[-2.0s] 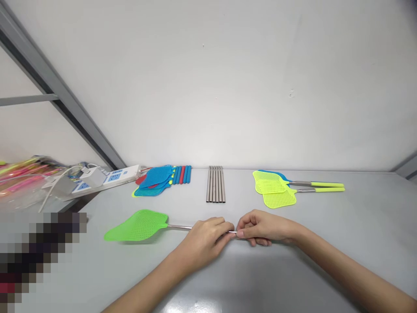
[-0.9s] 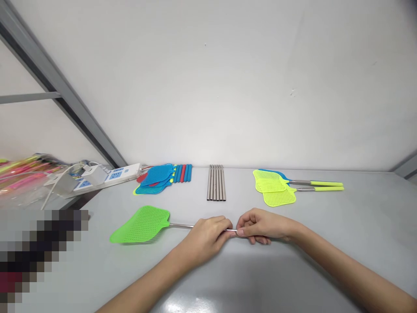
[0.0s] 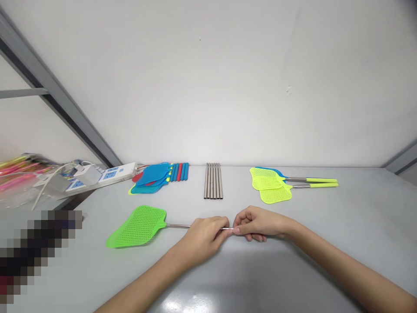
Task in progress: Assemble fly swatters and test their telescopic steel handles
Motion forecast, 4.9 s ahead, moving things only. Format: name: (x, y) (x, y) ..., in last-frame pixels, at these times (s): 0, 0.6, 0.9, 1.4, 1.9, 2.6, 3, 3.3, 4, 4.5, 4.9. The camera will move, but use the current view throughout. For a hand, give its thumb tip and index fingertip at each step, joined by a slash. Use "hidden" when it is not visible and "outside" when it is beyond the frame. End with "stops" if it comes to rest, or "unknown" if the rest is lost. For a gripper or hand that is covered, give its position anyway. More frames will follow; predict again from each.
left hand: (231, 230)/(227, 237) (234, 229)/(226, 238) (233, 229)/(227, 237) (232, 228)/(226, 237) (233, 229)/(225, 237) (235, 233)/(224, 238) (240, 237)/(222, 240) (235, 236)/(224, 241) (227, 226)/(220, 235) (227, 224)/(220, 234) (226, 223)/(220, 231)
right hand: (236, 233)/(236, 237) (236, 234)/(240, 242) (237, 233)/(240, 242) (236, 232)/(239, 241) (236, 233)/(240, 241) (238, 238)/(243, 240) (239, 243)/(242, 240) (237, 238)/(240, 240) (236, 227)/(248, 236) (238, 225)/(251, 235) (240, 224)/(252, 234)

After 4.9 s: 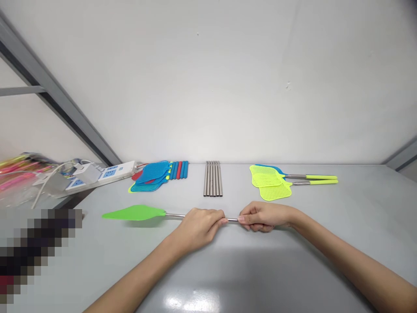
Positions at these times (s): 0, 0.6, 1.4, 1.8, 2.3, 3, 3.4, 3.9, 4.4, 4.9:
left hand: (225, 220)/(219, 228) (226, 219)/(220, 227) (227, 219)/(218, 227) (226, 219)/(219, 228) (227, 220)/(220, 228) (228, 219)/(220, 228) (228, 219)/(220, 228) (228, 220)/(220, 228) (232, 229)/(230, 235) (235, 230)/(231, 235)
right hand: (239, 221)/(251, 230) (241, 221)/(252, 229) (240, 221)/(250, 229) (239, 221)/(250, 229) (239, 220)/(248, 230) (241, 222)/(247, 231) (241, 221)/(246, 231) (241, 222)/(244, 232) (234, 226)/(238, 237) (235, 227)/(245, 237)

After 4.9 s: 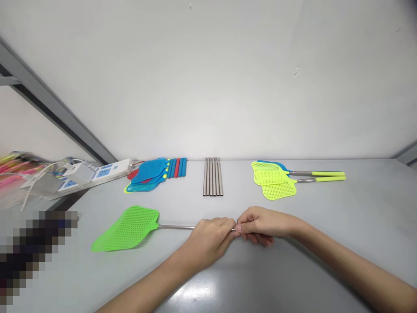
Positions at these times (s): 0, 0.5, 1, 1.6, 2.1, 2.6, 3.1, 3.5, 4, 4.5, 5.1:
green fly swatter with telescopic steel handle: (149, 223) (149, 223) (150, 212) (148, 211) (149, 212) (150, 212) (150, 212) (149, 213) (148, 213) stops
left hand: (237, 233)/(234, 238) (237, 232)/(229, 237) (232, 225)/(222, 232) (229, 223)/(218, 231) (229, 223)/(220, 230) (231, 228)/(226, 222) (232, 227)/(231, 218) (232, 226)/(235, 220) (232, 227)/(236, 219) stops

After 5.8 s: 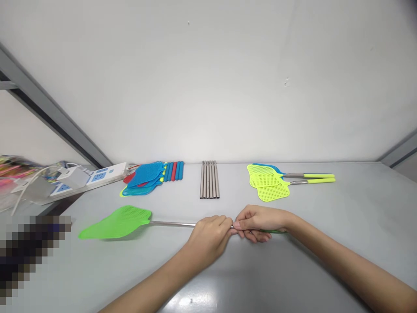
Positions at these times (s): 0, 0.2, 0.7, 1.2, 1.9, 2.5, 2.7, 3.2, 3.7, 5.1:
green fly swatter with telescopic steel handle: (141, 220) (142, 221) (140, 221) (141, 219) (143, 210) (135, 206) (134, 207) (130, 207) (132, 206) (127, 202)
left hand: (234, 230)/(228, 236) (234, 230)/(229, 235) (233, 229)/(228, 234) (233, 229)/(228, 234) (233, 226)/(222, 229) (224, 222)/(217, 228) (223, 222)/(214, 229) (220, 222)/(211, 229) (221, 224)/(226, 225) (226, 221)/(223, 227)

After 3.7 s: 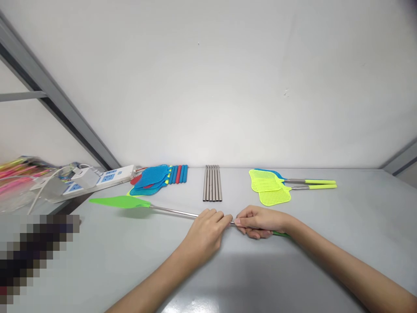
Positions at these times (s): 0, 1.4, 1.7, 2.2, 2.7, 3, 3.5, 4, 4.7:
green fly swatter with telescopic steel handle: (141, 203) (137, 199) (138, 198) (136, 196) (130, 194) (131, 195) (136, 196) (140, 196) (136, 198)
left hand: (223, 225)/(228, 227) (228, 222)/(225, 228) (227, 221)/(223, 227) (224, 220)/(217, 225) (221, 220)/(214, 225) (226, 223)/(225, 222) (230, 226)/(226, 230) (228, 223)/(221, 230) (229, 225)/(221, 230)

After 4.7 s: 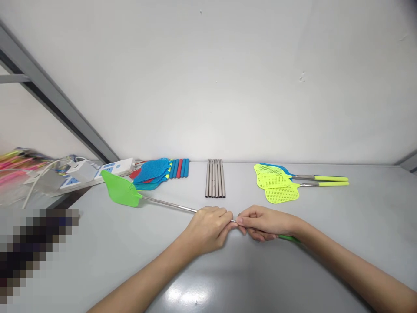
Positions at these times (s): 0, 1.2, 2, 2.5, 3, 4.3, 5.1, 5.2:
green fly swatter with telescopic steel handle: (134, 195) (131, 195) (125, 199) (123, 201) (128, 204) (138, 202) (131, 200) (128, 199)
left hand: (234, 224)/(225, 228) (231, 222)/(221, 228) (226, 222)/(215, 230) (225, 223)/(214, 232) (230, 225)/(218, 233) (229, 224)/(230, 231) (230, 219)/(224, 227) (230, 219)/(224, 226)

